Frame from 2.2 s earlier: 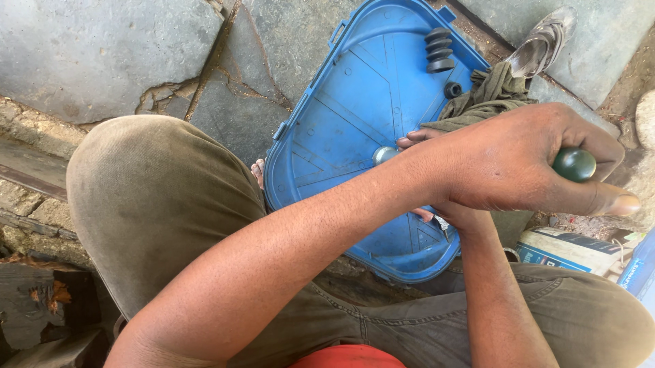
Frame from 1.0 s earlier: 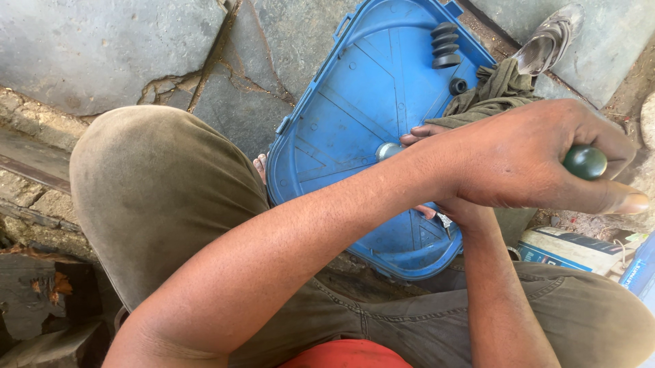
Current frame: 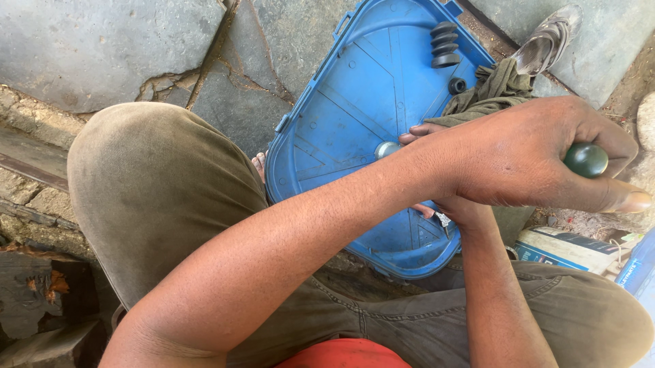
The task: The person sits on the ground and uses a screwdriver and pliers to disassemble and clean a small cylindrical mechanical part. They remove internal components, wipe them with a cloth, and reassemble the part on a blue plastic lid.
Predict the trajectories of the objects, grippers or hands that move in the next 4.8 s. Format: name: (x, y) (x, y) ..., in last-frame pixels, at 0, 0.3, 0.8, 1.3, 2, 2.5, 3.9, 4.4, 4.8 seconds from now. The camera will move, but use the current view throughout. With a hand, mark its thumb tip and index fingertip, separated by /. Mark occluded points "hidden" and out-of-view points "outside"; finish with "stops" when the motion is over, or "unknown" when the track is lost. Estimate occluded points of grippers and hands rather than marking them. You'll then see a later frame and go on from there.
green-handled screwdriver: (585, 159) (584, 161) (582, 159) (581, 159) (586, 159) (581, 158) hidden hidden (427, 194)
cylindrical metal part: (388, 150) (388, 151) (388, 150) (388, 151) (387, 150) (386, 150) (422, 159) stops
left hand: (610, 198)/(568, 182) (612, 199)/(573, 180) (613, 199)/(569, 177) (613, 199)/(568, 180) (627, 199)/(570, 178) (614, 196)/(573, 177) unknown

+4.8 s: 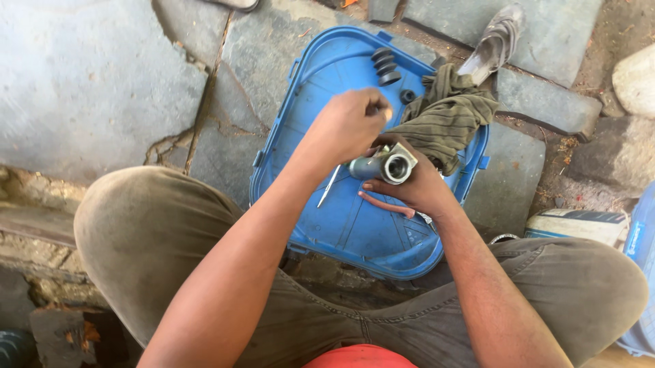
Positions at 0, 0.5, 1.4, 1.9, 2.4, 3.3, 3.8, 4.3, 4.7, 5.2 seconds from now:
cylindrical metal part: (385, 166) (392, 166) (394, 166) (394, 166) (399, 162) (403, 170) (406, 170) stops
pink-handled pliers: (399, 209) (399, 209) (399, 209) (399, 209) (399, 209) (399, 209) (416, 198) (505, 233) (528, 218) (472, 187)
left hand: (386, 115)/(382, 115) (398, 146)/(392, 143) (400, 147)/(392, 144) (400, 146)/(394, 143) (398, 166)/(402, 148) (402, 165)/(406, 153) stops
right hand: (365, 190)/(372, 145) (387, 190)/(400, 127) (421, 192)/(397, 173) (425, 185)/(407, 166) (425, 184)/(405, 169) (391, 227)/(401, 187) (416, 213)/(423, 208) (563, 252)/(542, 188) (575, 246)/(614, 155) (478, 175)/(546, 128)

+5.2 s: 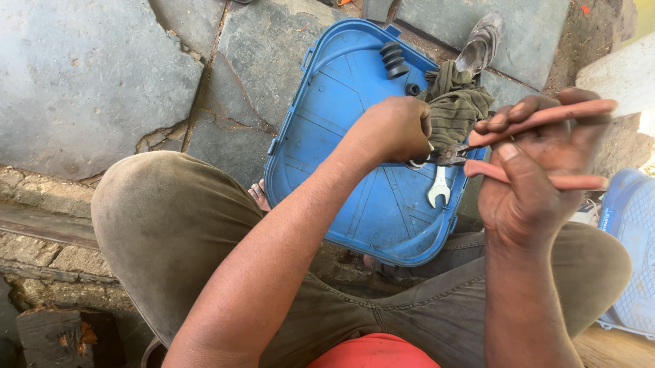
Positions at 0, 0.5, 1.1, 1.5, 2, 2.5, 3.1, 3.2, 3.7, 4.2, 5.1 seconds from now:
cylindrical metal part: (421, 156) (418, 159) (418, 158) (417, 158) (416, 155) (415, 154) (411, 148) (411, 149) (412, 151) (412, 153) (404, 155)
pink-handled pliers: (517, 150) (509, 144) (514, 159) (510, 157) (490, 159) (485, 161) (488, 154) (491, 147) (507, 148) (496, 149) (538, 140)
left hand: (418, 149)/(418, 140) (415, 146)/(417, 139) (417, 152)/(416, 140) (417, 154)/(416, 141) (412, 150)/(411, 141) (416, 148)/(412, 137) (413, 151)/(410, 136) (412, 152)/(410, 136) (414, 149)/(412, 138) (417, 142)/(420, 138) (415, 123)/(409, 142)
right hand: (502, 150)/(565, 104) (497, 140)/(553, 99) (508, 144)/(547, 130) (512, 153)/(581, 106) (499, 144)/(536, 141) (509, 143)/(528, 136) (511, 135)/(534, 131) (514, 129)/(536, 119) (549, 147)/(551, 120) (502, 126)/(495, 112) (592, 135)/(577, 103)

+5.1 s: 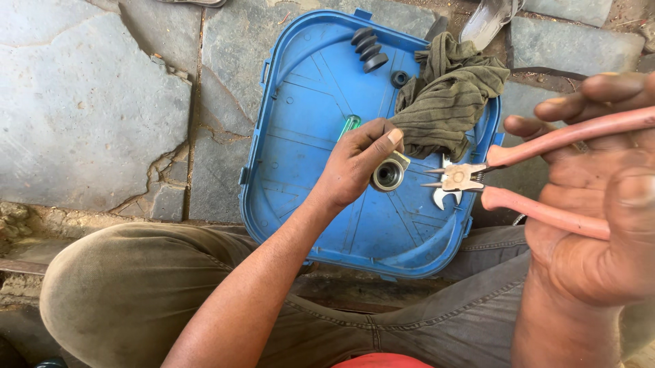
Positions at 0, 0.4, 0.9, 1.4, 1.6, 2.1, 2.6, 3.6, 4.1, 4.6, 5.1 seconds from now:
green-handled screwdriver: (349, 129) (349, 129) (349, 129) (349, 129) (347, 129) (328, 103) (432, 142) (424, 172) (424, 178) (421, 182) (415, 183)
cylindrical metal part: (389, 172) (394, 172) (389, 169) (383, 164) (385, 164) (381, 164) (394, 184) hidden hidden hidden hidden
pink-handled pliers: (537, 179) (509, 177) hidden hidden hidden hidden hidden hidden hidden hidden hidden
left hand: (397, 132)/(397, 153) (401, 136)/(402, 153) (397, 135)/(388, 104) (365, 114)/(365, 107) (353, 142)/(333, 127) (304, 73)/(330, 51) (489, 144)/(439, 175) (487, 170)/(467, 167) (489, 177)/(466, 180) (488, 181)/(451, 189) (476, 188)/(439, 192)
right hand: (617, 184)/(605, 118) (543, 169)/(548, 132) (393, 208)/(406, 137) (372, 195)/(394, 138) (371, 193)/(395, 138) (368, 193)/(391, 138) (378, 192)/(395, 149) (379, 184)/(386, 169) (376, 188)/(393, 186) (371, 192)/(387, 163) (372, 195)/(385, 168)

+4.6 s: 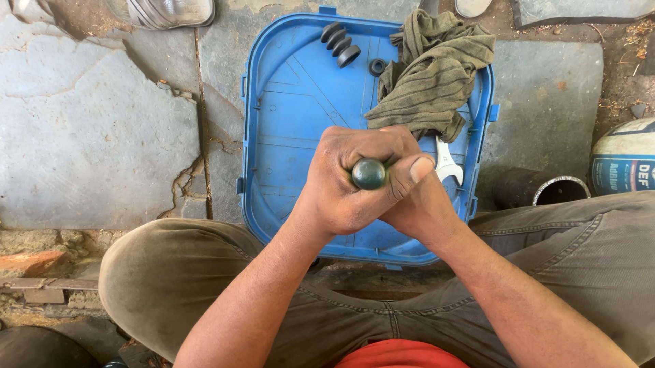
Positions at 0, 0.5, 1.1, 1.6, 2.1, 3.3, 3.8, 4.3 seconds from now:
green-handled screwdriver: (368, 174) (369, 174) (376, 178) (367, 179) (375, 185) (349, 193) (353, 188) (359, 182)
pink-handled pliers: hidden hidden hidden hidden (538, 166) (436, 187) (432, 197) (450, 196)
left hand: (429, 164)/(406, 175) (425, 172)/(398, 179) (424, 176)/(408, 179) (417, 167)/(392, 180) (442, 169)/(393, 181) (424, 184)/(390, 175) (416, 182)/(395, 169) (415, 177)/(381, 170)
right hand: (357, 185)/(367, 156) (358, 188)/(364, 161) (358, 186)/(365, 167) (356, 191)/(364, 170) (535, 159)/(581, 92) (405, 186)/(446, 121) (397, 205)/(444, 143) (408, 179)/(456, 138)

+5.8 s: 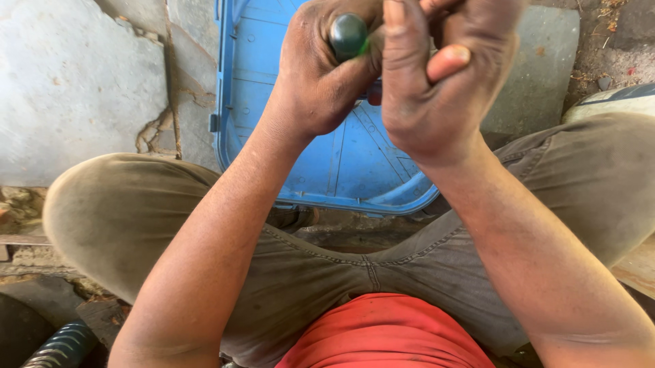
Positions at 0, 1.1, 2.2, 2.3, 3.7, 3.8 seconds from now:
green-handled screwdriver: (348, 36) (353, 40) (300, 22) outside (369, 71) (392, 54)
pink-handled pliers: (442, 59) (509, 28) hidden hidden hidden hidden
left hand: (398, 37)/(387, 56) (386, 30)/(363, 42) outside/(336, 49) outside/(266, 11) (448, 80)/(374, 94) (458, 69)/(389, 83)
right hand: (400, 3)/(426, 9) outside (350, 122)/(352, 86) (336, 124)/(344, 65) (340, 96)/(350, 93) (337, 100)/(349, 96)

